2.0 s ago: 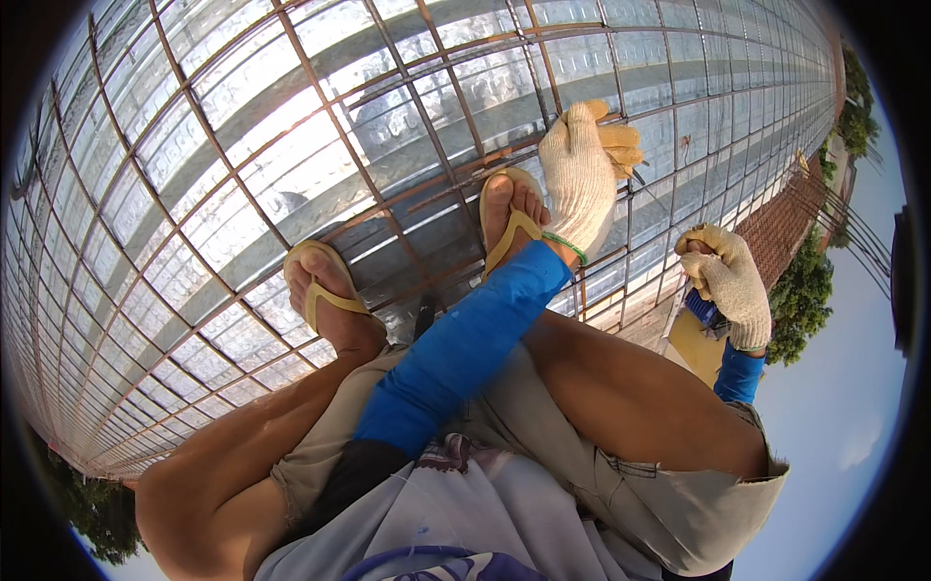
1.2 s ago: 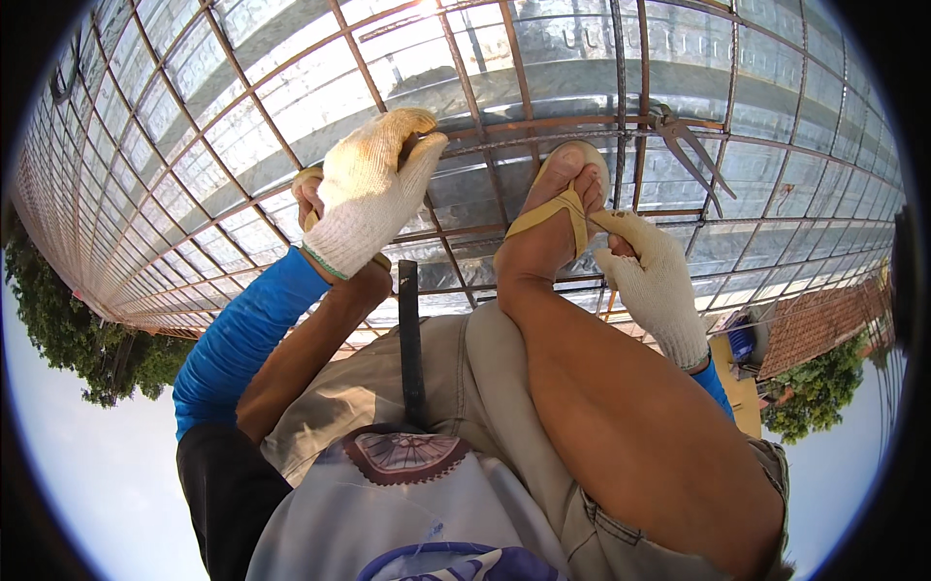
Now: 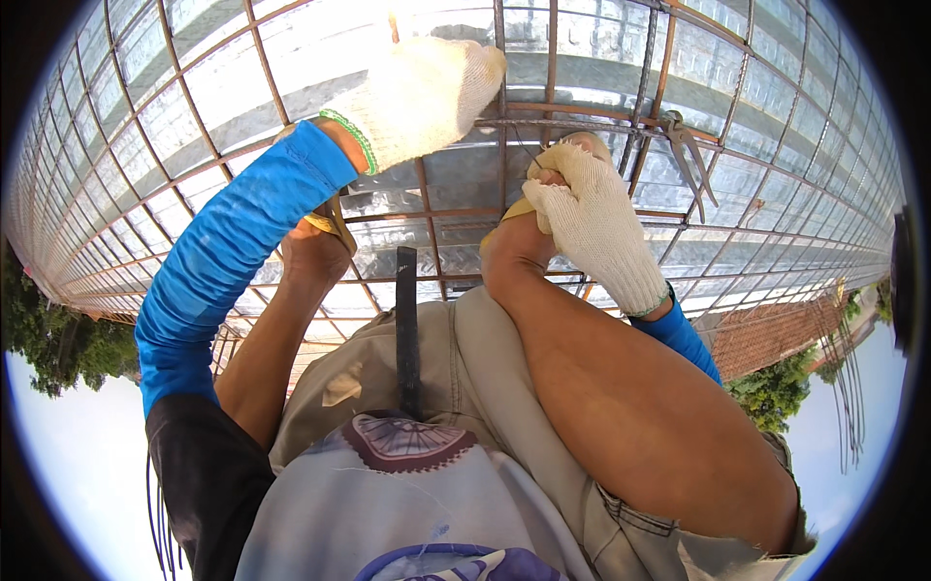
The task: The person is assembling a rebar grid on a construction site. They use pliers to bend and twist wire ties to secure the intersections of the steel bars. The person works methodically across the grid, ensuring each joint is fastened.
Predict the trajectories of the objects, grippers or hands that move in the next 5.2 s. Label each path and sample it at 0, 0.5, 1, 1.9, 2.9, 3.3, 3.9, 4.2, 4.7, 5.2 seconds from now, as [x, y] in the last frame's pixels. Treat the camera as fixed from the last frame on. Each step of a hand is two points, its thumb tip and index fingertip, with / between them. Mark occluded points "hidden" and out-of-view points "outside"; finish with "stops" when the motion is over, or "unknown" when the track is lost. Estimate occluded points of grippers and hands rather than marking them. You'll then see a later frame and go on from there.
thin tie wire: [541, 142] [511, 145] [519, 141] [519, 143] [513, 151] [536, 123] [519, 123] [534, 168] [554, 170] [559, 127]
left hand: [470, 93]/[488, 64] [475, 108]/[478, 97] [487, 104]/[483, 98] [490, 118]/[493, 97] [494, 144]/[514, 123] [504, 141]/[514, 124] [503, 132]/[508, 120] [502, 128]/[509, 114] [512, 129]/[521, 113] [507, 152]/[500, 109]
right hand: [529, 187]/[539, 178] [514, 198]/[519, 192] [518, 188]/[523, 170] [520, 184]/[521, 163] [509, 187]/[517, 174] [551, 138]/[547, 136] [508, 139]/[518, 136] [503, 148]/[519, 132] [518, 164]/[503, 122] [576, 136]/[563, 149]

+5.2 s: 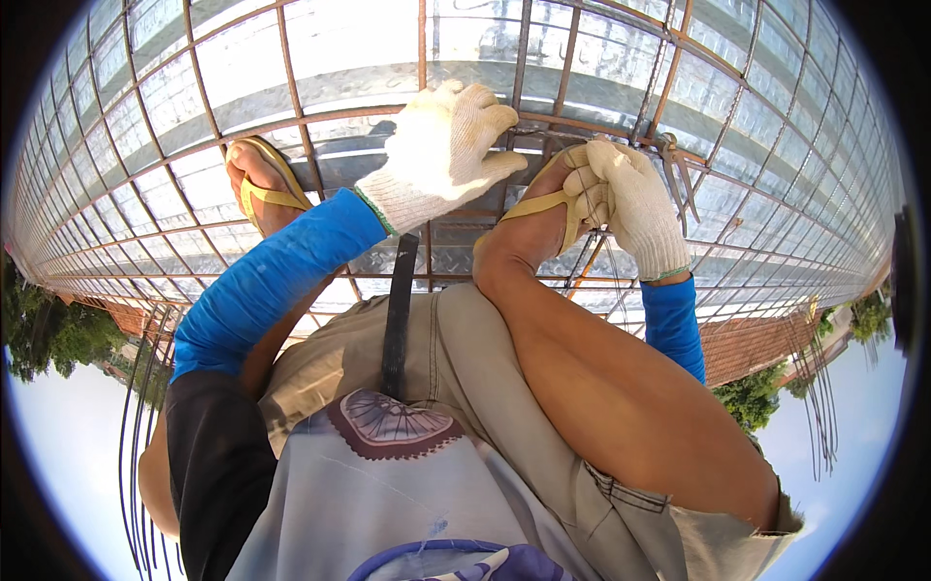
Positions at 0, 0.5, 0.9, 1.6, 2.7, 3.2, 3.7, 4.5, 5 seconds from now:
steel tying pliers: [676, 173] [676, 173] [676, 173] [677, 180] [585, 177] [553, 202] [551, 202] [572, 188] [555, 184]
thin tie wire: [560, 138] [538, 133] [547, 151] hidden hidden hidden hidden hidden hidden
left hand: [509, 158]/[507, 116] [489, 155]/[505, 130] [488, 140]/[518, 129] [544, 195]/[535, 199] [619, 179]/[629, 213] [570, 212]/[582, 238] [555, 203]/[580, 232] [538, 202]/[563, 208] [532, 174]/[539, 169]
right hand: [577, 147]/[561, 159] [550, 159]/[551, 141] [532, 192]/[540, 176] [683, 206]/[692, 200] [629, 163]/[610, 135] [593, 207]/[588, 173] [579, 201]/[580, 162] [563, 283]/[592, 207] [581, 271]/[601, 200]

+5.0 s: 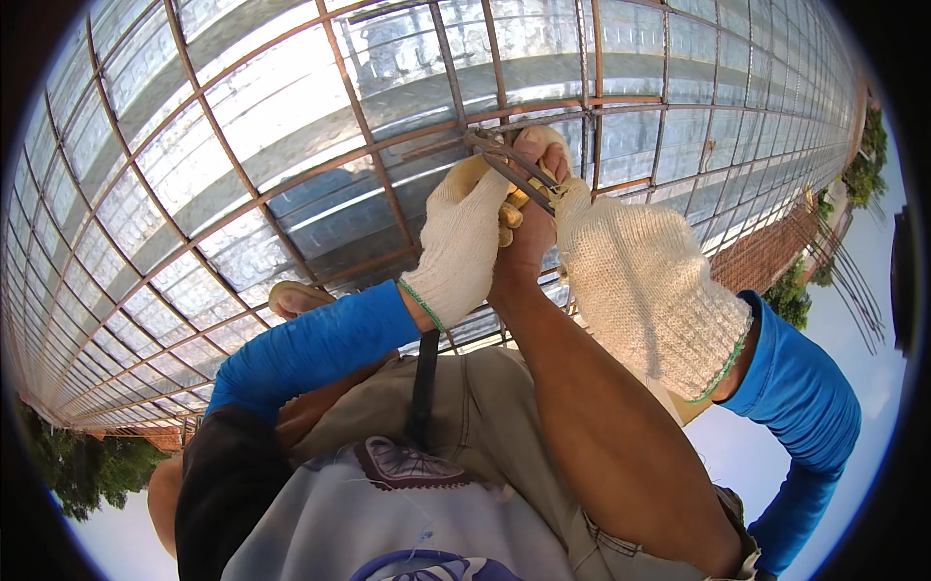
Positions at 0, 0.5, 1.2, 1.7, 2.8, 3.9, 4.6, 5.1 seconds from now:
steel tying pliers: [527, 173] [528, 160] [529, 174] [529, 190] [542, 189] [545, 181] [553, 172] [549, 173]
left hand: [499, 173]/[505, 167] [502, 160]/[517, 159] [521, 172]/[535, 173] [508, 182]/[531, 184] [529, 150]/[548, 162] [521, 143]/[539, 160] [515, 134]/[541, 167] [484, 159]/[486, 161]
right hand: [584, 250]/[577, 173] [603, 207]/[574, 140] [592, 240]/[584, 208] [560, 279]/[551, 234] [575, 262]/[572, 242] [571, 237]/[582, 248] [626, 209]/[608, 150] [598, 239]/[581, 189]

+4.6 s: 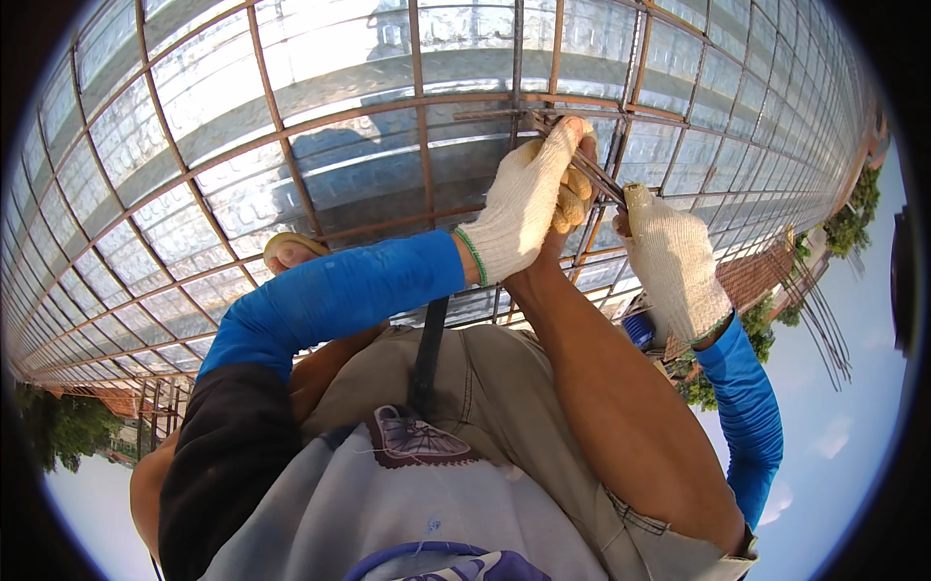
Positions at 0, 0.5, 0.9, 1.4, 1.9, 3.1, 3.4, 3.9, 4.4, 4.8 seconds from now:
left hand: [563, 122]/[576, 158] [526, 140]/[523, 143] [533, 147]/[528, 154] [555, 149]/[555, 168] [566, 139]/[571, 154] [566, 164]/[561, 190] [573, 142]/[573, 159] [572, 139]/[563, 171] [574, 147]/[563, 168] [561, 158]/[567, 160]
right hand: [646, 213]/[640, 155] [616, 236]/[605, 187] [629, 243]/[605, 211] [613, 241]/[602, 209] [601, 255]/[623, 201] [583, 260]/[587, 227] [592, 247]/[606, 204] [578, 250]/[583, 222] [595, 264]/[587, 260] [602, 260]/[592, 253]

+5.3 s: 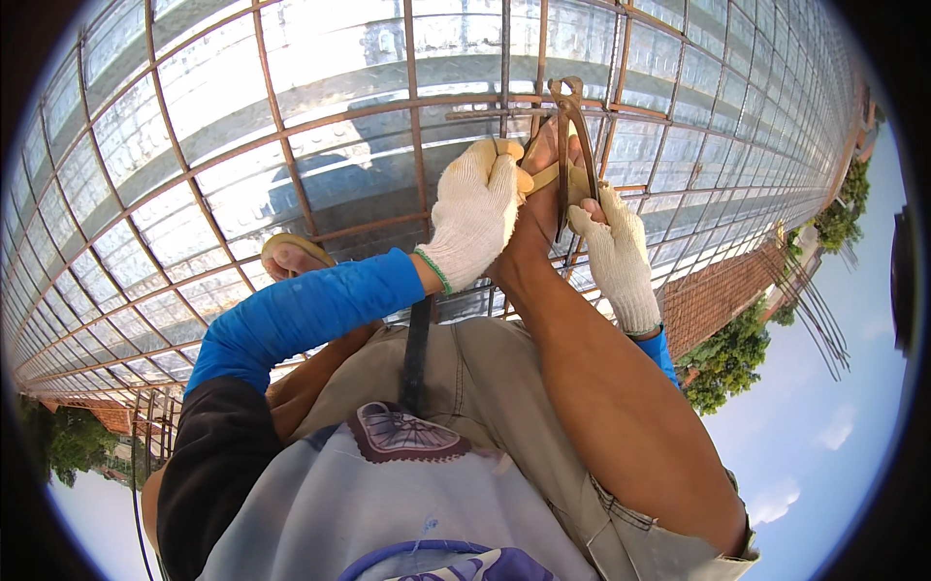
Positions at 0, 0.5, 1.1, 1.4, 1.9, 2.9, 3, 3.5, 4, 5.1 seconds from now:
steel tying pliers: [573, 142] [576, 156] [562, 160] [565, 142] [597, 134] [605, 115] [613, 103] [661, 101] stops
thin tie wire: hidden hidden [477, 113] [460, 127] [477, 119] [549, 73] [555, 73] [547, 35] [520, 30] [519, 27]
left hand: [507, 160]/[515, 158] [504, 127]/[510, 133] [482, 104]/[487, 122] [458, 103]/[467, 114] [479, 108]/[497, 114] [542, 26]/[555, 34] [551, 23]/[560, 32] outside outside outside
right hand: [574, 214]/[576, 199] [583, 226]/[565, 205] [590, 213]/[593, 182] [599, 199]/[606, 183] [608, 198]/[617, 184] [566, 166]/[572, 123] [576, 151]/[566, 116] [588, 78]/[584, 57] [549, 59]/[551, 39] [546, 58]/[557, 43]

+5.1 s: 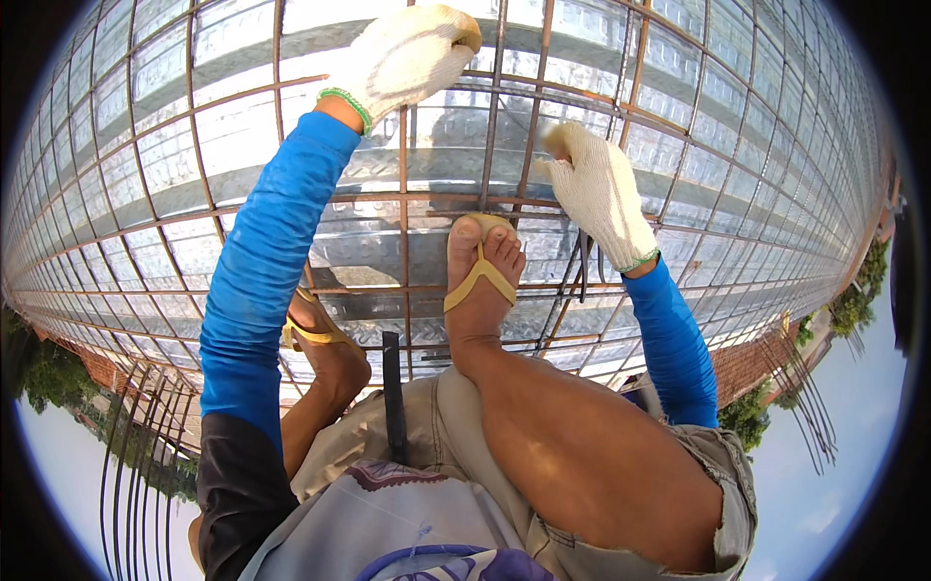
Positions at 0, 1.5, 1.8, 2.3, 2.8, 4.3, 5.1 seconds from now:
thin tie wire: [516, 123] [504, 107] [505, 107] [505, 110] [508, 104] [503, 85] hidden
left hand: [474, 53]/[472, 47] [486, 73]/[486, 63] [492, 93]/[494, 76] [492, 77]/[494, 65] [490, 79]/[497, 71] [484, 112]/[496, 100] [481, 119]/[500, 97]
right hand: [537, 158]/[552, 141] [501, 134]/[510, 127] [500, 135]/[505, 130] [501, 140]/[509, 129] [521, 136]/[521, 127] [517, 73]/[509, 81] [396, 58]/[396, 38]

